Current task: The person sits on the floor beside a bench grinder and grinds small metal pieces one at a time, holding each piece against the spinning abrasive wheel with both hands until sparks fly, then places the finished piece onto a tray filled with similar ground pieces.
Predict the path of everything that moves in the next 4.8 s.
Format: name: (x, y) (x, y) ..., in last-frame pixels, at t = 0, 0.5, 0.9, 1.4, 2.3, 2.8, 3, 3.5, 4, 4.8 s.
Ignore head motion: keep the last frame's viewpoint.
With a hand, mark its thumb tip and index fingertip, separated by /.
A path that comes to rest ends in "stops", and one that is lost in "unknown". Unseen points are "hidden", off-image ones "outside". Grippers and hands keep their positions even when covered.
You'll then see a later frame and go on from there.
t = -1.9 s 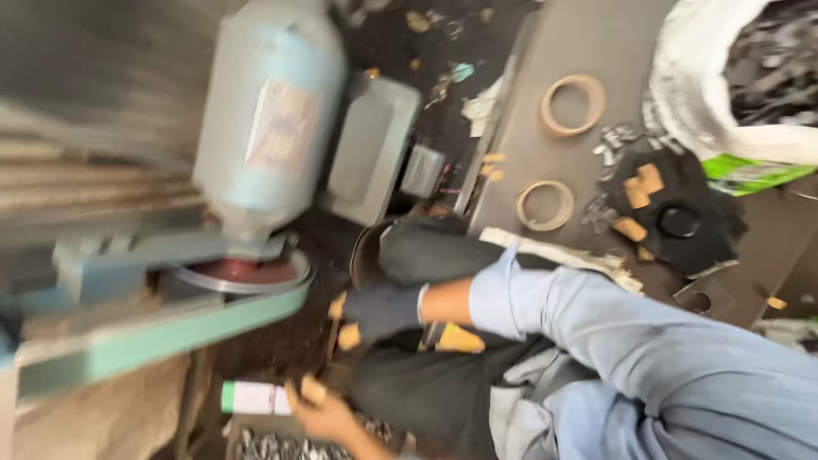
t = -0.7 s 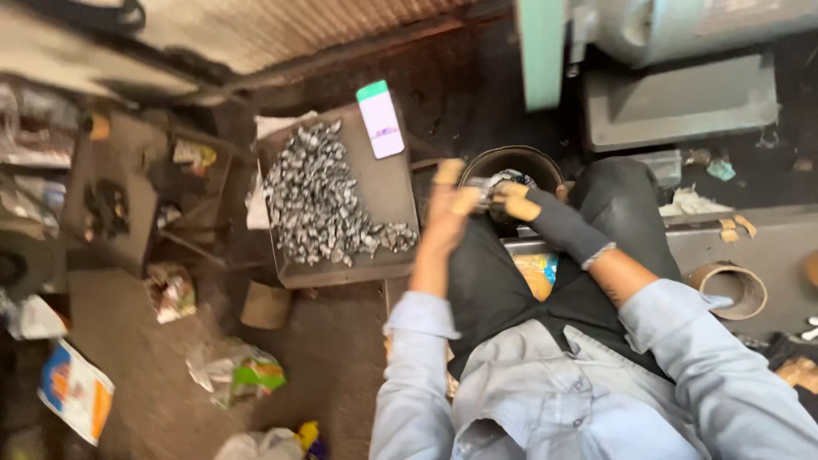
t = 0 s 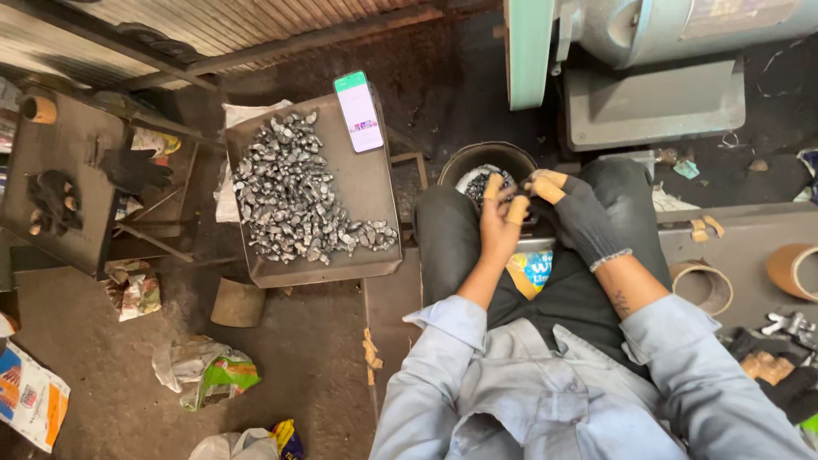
small metal piece: (521, 189) (549, 191) (527, 132) (531, 172) (515, 140) (526, 126) (530, 120) (521, 130) (494, 133) hidden
left hand: (526, 198)/(506, 173) (543, 194)/(552, 200) (527, 139)/(532, 138) (526, 176)/(526, 167) (515, 159)/(509, 148) (545, 134)/(545, 134) (541, 139)/(536, 130) (512, 131)/(510, 118) (456, 166)/(439, 143) (540, 196)/(541, 177)
right hand: (541, 184)/(532, 179) (551, 176)/(526, 177) (506, 144)/(506, 146) (534, 174)/(540, 162) (514, 148)/(504, 147) (527, 125)/(527, 137) (521, 127)/(532, 126) (524, 139)/(515, 137) (491, 169)/(494, 149) (545, 178)/(532, 174)

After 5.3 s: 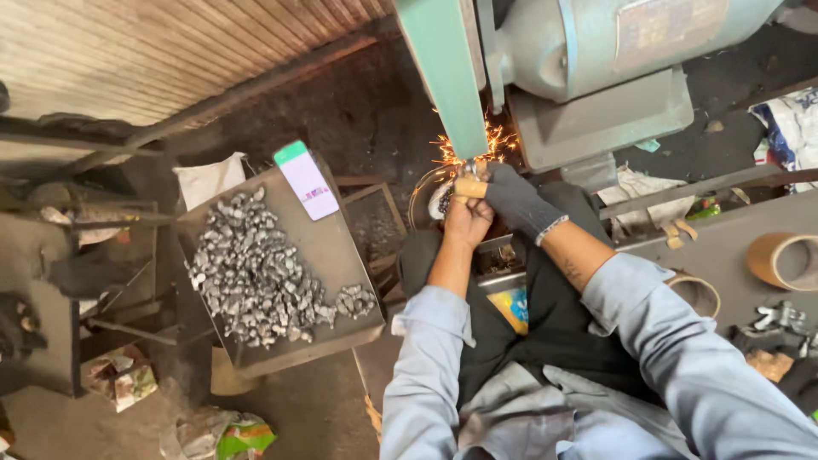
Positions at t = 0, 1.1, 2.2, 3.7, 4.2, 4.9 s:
small metal piece: (472, 167) (429, 174) (480, 189) hidden hidden hidden
left hand: (466, 164)/(476, 167) (435, 184)/(436, 172) (476, 192)/(478, 180) (371, 248)/(363, 241) (496, 221)/(506, 223) (483, 213)/(484, 211)
right hand: (458, 182)/(459, 186) (445, 219)/(437, 186) (478, 177)/(473, 181) (475, 275)/(471, 248) (501, 216)/(483, 215) (487, 232)/(482, 199)

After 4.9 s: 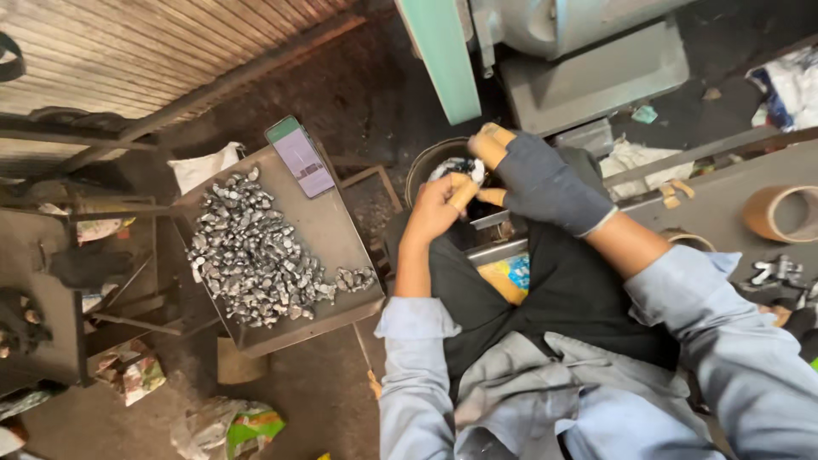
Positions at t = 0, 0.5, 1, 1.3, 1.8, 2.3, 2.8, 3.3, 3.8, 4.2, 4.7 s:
small metal piece: (477, 171) (451, 136) (477, 163) (469, 158) (457, 149) (444, 141) hidden hidden hidden hidden hidden
small metal piece: hidden hidden hidden hidden hidden hidden hidden hidden (494, 189) (482, 132) (495, 155)
left hand: (477, 185)/(479, 184) (447, 142)/(441, 126) (495, 172)/(491, 167) (486, 146)/(486, 145) (476, 154)/(476, 140) (433, 126)/(434, 119) (333, 186)/(315, 179) (364, 244)/(361, 234) (498, 197)/(502, 182) (492, 146)/(505, 150) (493, 168)/(498, 168)
right hand: (481, 200)/(475, 166) (457, 144)/(451, 145) (475, 166)/(471, 164) (463, 135)/(465, 152) (474, 140)/(465, 144) (443, 179)/(435, 150) (451, 216)/(448, 192) (464, 238)/(462, 209) (504, 182)/(492, 178) (478, 156)/(471, 149) (483, 183)/(474, 147)

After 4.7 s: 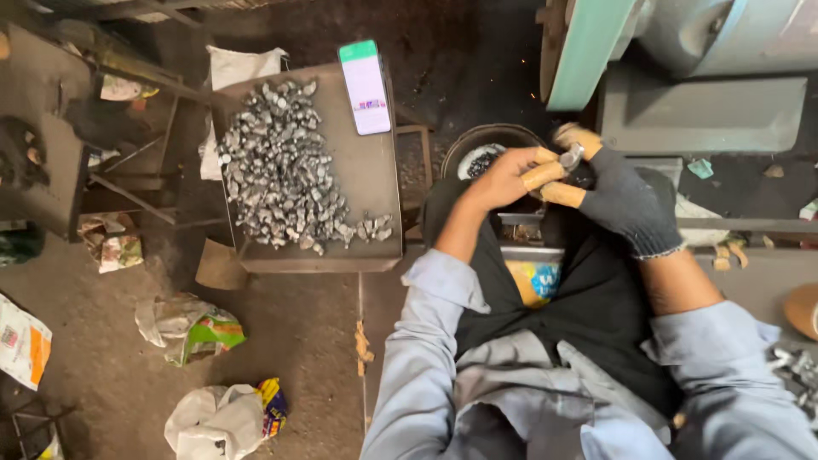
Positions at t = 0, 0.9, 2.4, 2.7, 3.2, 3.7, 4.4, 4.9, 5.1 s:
small metal piece: (570, 157) (525, 114) (526, 118) hidden hidden hidden hidden hidden hidden
small metal piece: hidden hidden hidden hidden hidden (566, 205) (549, 161) (535, 120) (516, 116)
left hand: (558, 169)/(562, 171) (517, 131)/(524, 119) (514, 102)/(514, 93) (472, 160)/(462, 142) (446, 184)/(425, 160) (559, 205)/(571, 210) (534, 176)/(538, 174) (528, 135)/(526, 119) (501, 113)/(508, 107)
right hand: (551, 181)/(557, 142) (517, 161)/(517, 129) (519, 139)/(510, 126) (512, 174)/(514, 157) (495, 196)/(496, 176) (578, 186)/(554, 185) (548, 189)/(563, 144) (538, 138)/(525, 136) (506, 150)/(505, 138)

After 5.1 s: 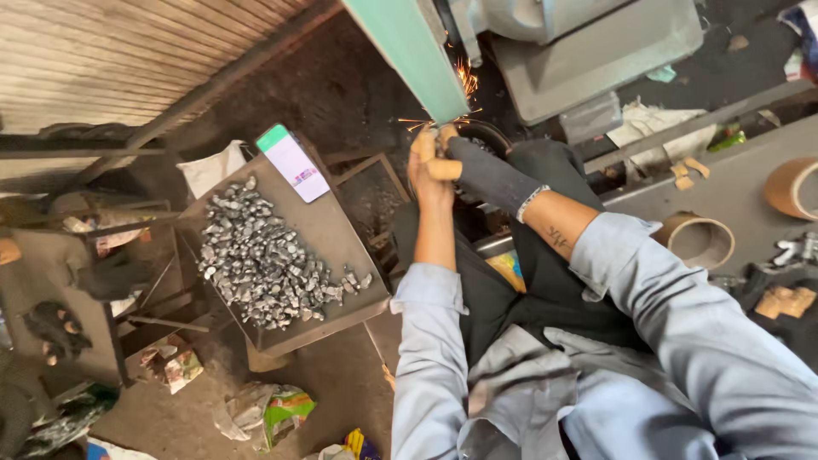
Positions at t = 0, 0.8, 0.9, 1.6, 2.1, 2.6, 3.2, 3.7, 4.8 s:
small metal piece: (432, 129) (460, 126) (467, 124) (429, 131) hidden hidden hidden hidden hidden
small metal piece: hidden hidden hidden hidden hidden (497, 192) (470, 120) (473, 166) hidden
left hand: (420, 131)/(425, 122) (476, 144)/(476, 135) (477, 140)/(471, 133) (414, 118)/(417, 107) (379, 266)/(357, 251) (502, 197)/(506, 185) (461, 127)/(466, 132) (490, 175)/(474, 157) (489, 129)/(489, 129)
right hand: (433, 166)/(431, 153) (458, 135)/(461, 142) (457, 140)/(464, 134) (435, 152)/(423, 148) (449, 222)/(447, 196) (499, 191)/(491, 192) (452, 134)/(452, 135) (478, 158)/(471, 161) (462, 125)/(465, 134)

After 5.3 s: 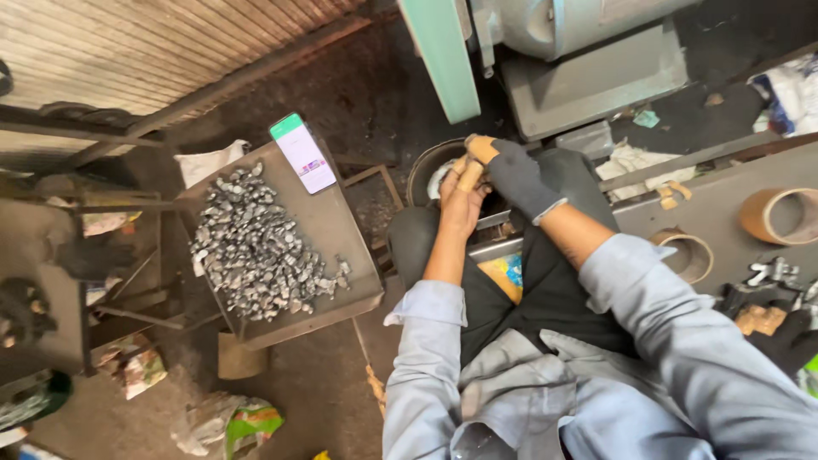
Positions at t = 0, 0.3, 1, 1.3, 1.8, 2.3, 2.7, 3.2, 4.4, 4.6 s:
small metal piece: (470, 156) (454, 132) hidden hidden hidden hidden hidden hidden hidden hidden
small metal piece: hidden hidden hidden (464, 178) (492, 176) (469, 135) (478, 176) (451, 131) (480, 135) (472, 143)
left hand: (473, 160)/(475, 148) (444, 131)/(443, 123) (357, 251)/(330, 235) (454, 191)/(453, 179) (497, 191)/(503, 187) (468, 133)/(477, 138) (474, 188)/(474, 186) (449, 141)/(444, 125) (486, 151)/(480, 141) (468, 154)/(470, 141)
right hand: (467, 144)/(464, 156) (453, 149)/(446, 146) (444, 222)/(444, 198) (462, 193)/(454, 180) (497, 185)/(481, 179) (457, 144)/(461, 149) (480, 194)/(478, 156) (457, 144)/(448, 144) (471, 142)/(476, 139) (476, 145)/(466, 149)

